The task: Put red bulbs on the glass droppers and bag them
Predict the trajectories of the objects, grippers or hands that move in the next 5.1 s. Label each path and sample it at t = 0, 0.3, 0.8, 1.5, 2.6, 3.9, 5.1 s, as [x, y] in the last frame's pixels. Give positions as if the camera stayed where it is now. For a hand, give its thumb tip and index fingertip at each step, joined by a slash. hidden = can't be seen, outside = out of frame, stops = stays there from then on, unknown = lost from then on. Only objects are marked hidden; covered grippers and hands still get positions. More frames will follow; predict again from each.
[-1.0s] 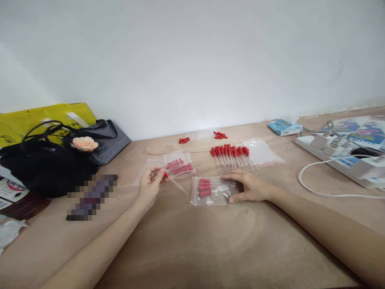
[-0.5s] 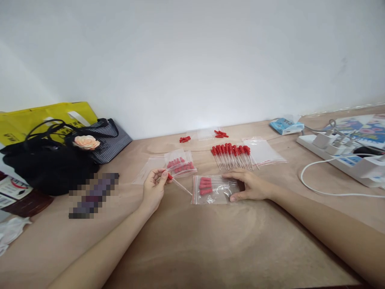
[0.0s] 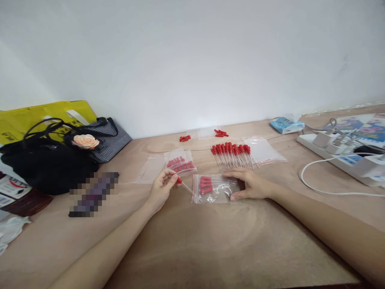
clear zip bag of droppers: [215, 189] [215, 189] [216, 189] [216, 189] [216, 188] [183, 151] [181, 156]
glass dropper with red bulb: [187, 188] [196, 195] [205, 198] [211, 194] hidden hidden hidden
clear zip bag: [150, 169] [150, 169] [150, 169] [150, 169] [150, 169] [150, 169] [146, 161]
left hand: [179, 176]/[176, 175] [185, 197]/[180, 191] [192, 201]/[189, 197] [198, 194]/[201, 195] [201, 193]/[194, 194] [177, 151]/[174, 149] [142, 164]/[141, 166]

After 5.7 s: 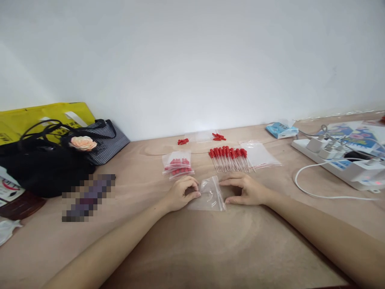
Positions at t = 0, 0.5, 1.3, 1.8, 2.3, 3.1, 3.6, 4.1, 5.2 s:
clear zip bag: [206, 195] [205, 193] [203, 190] stops
glass dropper with red bulb: hidden hidden hidden hidden hidden [234, 173] [214, 184] [208, 188] [209, 188]
left hand: [201, 193]/[198, 194] [199, 192]/[205, 182] [196, 202]/[198, 180] [197, 201]/[199, 182] [197, 205]/[201, 185] [196, 204]/[200, 182] [197, 202]/[200, 186] [199, 201]/[201, 184] [192, 203]/[198, 191]
right hand: [228, 205]/[218, 186] [224, 203]/[218, 194] [229, 216]/[212, 195] [226, 178]/[223, 178] [225, 147]/[228, 148] [242, 156]/[244, 162] [226, 180]/[228, 180] [225, 178]/[223, 180] [244, 147]/[244, 154]

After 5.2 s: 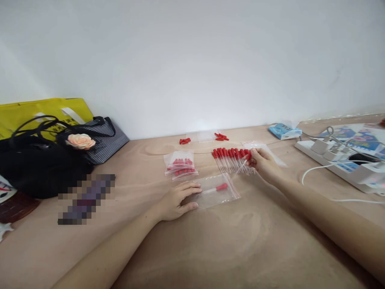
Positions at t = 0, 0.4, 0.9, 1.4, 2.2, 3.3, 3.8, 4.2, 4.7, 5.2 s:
glass dropper with red bulb: [242, 165] [228, 176] [216, 188] stops
glass dropper with red bulb: hidden hidden hidden hidden [234, 160] [239, 168] [221, 180] [212, 184] stops
left hand: [198, 205]/[204, 192] [198, 205]/[200, 182] [198, 205]/[201, 182] [198, 205]/[201, 183] [200, 207]/[204, 187] [199, 207]/[203, 186] [199, 207]/[201, 184] [199, 207]/[202, 184] [199, 208]/[203, 189] [199, 208]/[199, 193]
right hand: [251, 147]/[250, 154] [239, 165]/[239, 169] [228, 185]/[229, 184] [227, 193]/[223, 188] [231, 155]/[231, 157] [246, 158]/[249, 160] [230, 175]/[232, 175] [228, 181]/[222, 183] [237, 149]/[237, 149] [244, 144]/[243, 148]

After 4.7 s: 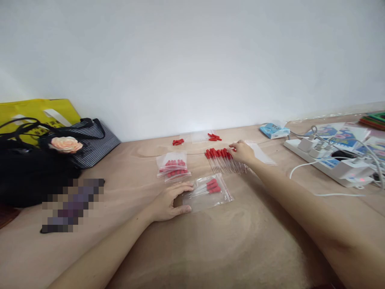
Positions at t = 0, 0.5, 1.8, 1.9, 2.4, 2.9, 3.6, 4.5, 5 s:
glass dropper with red bulb: [235, 157] [235, 161] [216, 196] [213, 196] [207, 194] [208, 197] [209, 198] hidden hidden
glass dropper with red bulb: hidden hidden hidden hidden hidden [223, 158] [236, 165] [223, 194] [210, 199]
right hand: [229, 150]/[229, 150] [236, 145]/[235, 149] [228, 191]/[225, 193] [227, 195]/[222, 193] [219, 190]/[220, 193] [215, 151]/[218, 151] [238, 146]/[238, 151] [236, 192]/[235, 188] [225, 198]/[221, 198]

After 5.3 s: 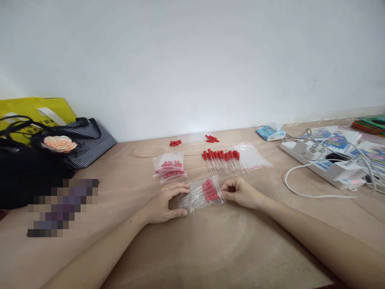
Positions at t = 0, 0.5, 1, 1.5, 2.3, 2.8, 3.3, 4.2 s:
clear zip bag: [202, 195] [199, 195] [197, 199] [188, 208] [147, 172] [144, 173] [139, 174] [139, 174]
stack of empty zip bags: [251, 157] [251, 157] [251, 157] [251, 157] [251, 157] [249, 156] [248, 150] [207, 187]
left hand: [187, 214]/[191, 193] [187, 214]/[191, 193] [193, 205]/[190, 179] [201, 200]/[199, 190] [147, 179]/[148, 176] [154, 176]/[154, 177] [177, 194]/[180, 196] [188, 182]/[187, 179]
right hand: [218, 196]/[223, 200] [217, 204]/[221, 206] [217, 197]/[218, 201] [214, 199]/[215, 184] [220, 196]/[217, 187] [245, 155]/[255, 154] [248, 147]/[252, 139] [217, 175]/[220, 168]

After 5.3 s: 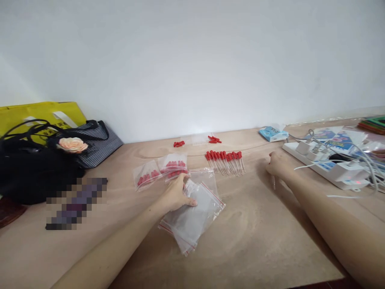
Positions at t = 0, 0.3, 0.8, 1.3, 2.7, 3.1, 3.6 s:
stack of empty zip bags: [192, 215] [194, 214] [185, 157] [188, 158] stops
clear zip bag: [205, 180] [205, 180] [205, 180] [204, 189] [204, 199] stops
glass dropper with red bulb: [273, 176] [272, 175] [272, 175] [265, 171] [222, 183] [209, 197] [202, 198]
left hand: [196, 205]/[189, 179] [198, 201]/[191, 197] [182, 151]/[178, 145] [209, 217]/[213, 195] [199, 211]/[200, 187] [205, 208]/[207, 188] [203, 206]/[202, 182]
right hand: [271, 165]/[269, 157] [271, 166]/[268, 157] [270, 166]/[267, 159] [264, 160]/[261, 152] [229, 174]/[231, 171] [219, 196]/[222, 195] [214, 204]/[209, 200]

